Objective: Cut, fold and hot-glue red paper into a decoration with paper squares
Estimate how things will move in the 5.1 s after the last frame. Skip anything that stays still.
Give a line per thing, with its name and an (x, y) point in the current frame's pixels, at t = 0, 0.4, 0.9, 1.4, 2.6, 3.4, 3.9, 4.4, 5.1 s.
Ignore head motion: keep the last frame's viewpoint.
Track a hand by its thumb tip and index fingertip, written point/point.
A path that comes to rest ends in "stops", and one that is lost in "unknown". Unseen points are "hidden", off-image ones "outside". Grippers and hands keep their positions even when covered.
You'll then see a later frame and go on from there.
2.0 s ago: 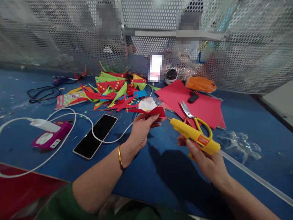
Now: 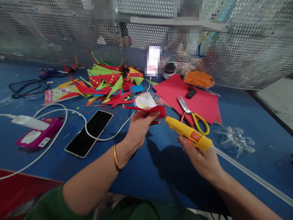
yellow hot glue gun: (189, 133) (189, 133) (189, 133) (190, 133) (191, 133) (191, 133) (201, 134) (220, 138) (253, 146)
folded red paper decoration: (154, 111) (155, 111) (155, 111) (155, 111) (154, 110) (148, 107) (145, 105) (147, 106) (153, 110)
left hand: (162, 110)/(160, 110) (162, 111)/(160, 110) (163, 111)/(161, 110) (162, 111)/(160, 110) (162, 110)/(158, 108) (159, 108)/(158, 110) (156, 105)/(153, 111) (162, 109)/(155, 114) (166, 114)/(161, 116)
right hand: (179, 137)/(181, 143) (179, 137)/(181, 143) (180, 137)/(181, 144) (180, 137)/(181, 143) (181, 137)/(182, 143) (181, 137)/(183, 143) (187, 136)/(184, 138) unknown

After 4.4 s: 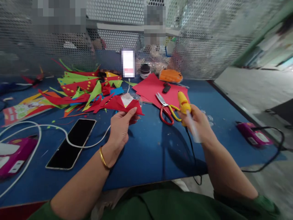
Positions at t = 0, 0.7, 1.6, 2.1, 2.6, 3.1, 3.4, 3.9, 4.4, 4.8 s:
yellow hot glue gun: (182, 120) (201, 120) (201, 120) (201, 120) (201, 120) (201, 120) (201, 120) (201, 120) (201, 120) (202, 117)
folded red paper decoration: (126, 106) (132, 109) (137, 110) (139, 110) (138, 110) (143, 117) (144, 126) (146, 130) (148, 123) (150, 123)
left hand: (139, 107)/(136, 112) (143, 110)/(140, 113) (146, 112)/(143, 116) (145, 112)/(144, 117) (138, 108)/(137, 112) (144, 113)/(140, 116) (148, 120)/(145, 127) (152, 125)/(151, 128) (148, 121)/(148, 127) (148, 121)/(150, 127)

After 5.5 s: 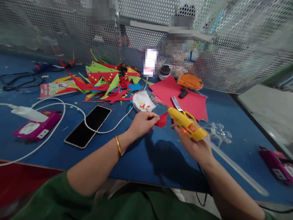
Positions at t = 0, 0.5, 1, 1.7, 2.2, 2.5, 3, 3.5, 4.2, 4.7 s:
yellow hot glue gun: (187, 125) (183, 129) (181, 129) (179, 130) (179, 130) (179, 130) (180, 129) stops
right hand: (177, 128)/(177, 128) (173, 136)/(180, 138) (171, 136)/(180, 139) (170, 137)/(179, 139) (170, 137)/(179, 138) (170, 137)/(180, 139) (171, 136)/(181, 138) (172, 135)/(184, 140) (171, 136)/(182, 139) (173, 135)/(184, 139)

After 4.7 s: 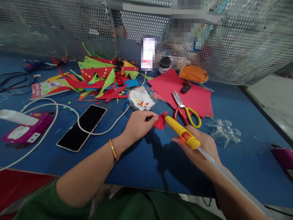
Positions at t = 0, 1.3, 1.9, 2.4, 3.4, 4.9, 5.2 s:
yellow hot glue gun: (183, 132) (183, 132) (187, 130) (215, 119) (234, 132) stops
folded red paper decoration: (160, 122) (160, 122) (160, 122) (159, 121) (161, 128) (160, 120) (164, 109)
left hand: (157, 118)/(159, 120) (157, 118)/(159, 120) (157, 118)/(159, 121) (158, 115)/(157, 122) (159, 122)/(161, 123) (155, 111)/(154, 103) (154, 106)/(145, 108)
right hand: (173, 136)/(186, 140) (175, 134)/(187, 141) (178, 133)/(188, 138) (207, 122)/(210, 123) (164, 119)/(165, 113) (170, 118)/(169, 117) (176, 112)/(174, 110)

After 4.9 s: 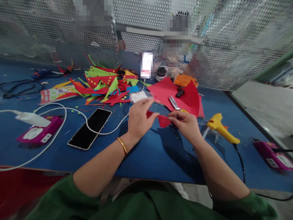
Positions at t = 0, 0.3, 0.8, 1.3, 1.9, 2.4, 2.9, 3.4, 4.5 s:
folded red paper decoration: (160, 119) (163, 110) (168, 107) (165, 109) (147, 115) (149, 126) (149, 134) (149, 132) (151, 131)
left hand: (155, 111)/(154, 105) (155, 107)/(147, 109) (153, 116)/(150, 111) (145, 111)/(143, 108) (160, 117)/(156, 119) (160, 128)/(154, 133) (142, 140)/(143, 139) (145, 144)/(146, 142) (149, 143)/(148, 146)
right hand: (168, 117)/(167, 117) (173, 112)/(171, 111) (179, 109)/(179, 109) (175, 112)/(174, 112) (158, 126)/(157, 125) (161, 134)/(159, 130) (158, 145)/(156, 144) (155, 150)/(153, 149) (155, 147)/(152, 145)

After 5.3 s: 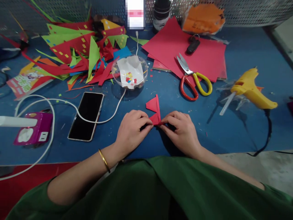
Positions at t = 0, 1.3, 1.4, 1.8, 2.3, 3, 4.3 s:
left hand: (151, 123)/(152, 125) (153, 123)/(151, 125) (152, 123)/(151, 125) (152, 123)/(153, 123) (156, 138)/(157, 124) (156, 143)/(155, 127) (158, 140)/(160, 125)
right hand: (160, 123)/(160, 125) (160, 122)/(162, 123) (161, 121)/(162, 123) (161, 122)/(162, 120) (172, 128)/(162, 118) (169, 139)/(157, 125) (162, 118)/(162, 121)

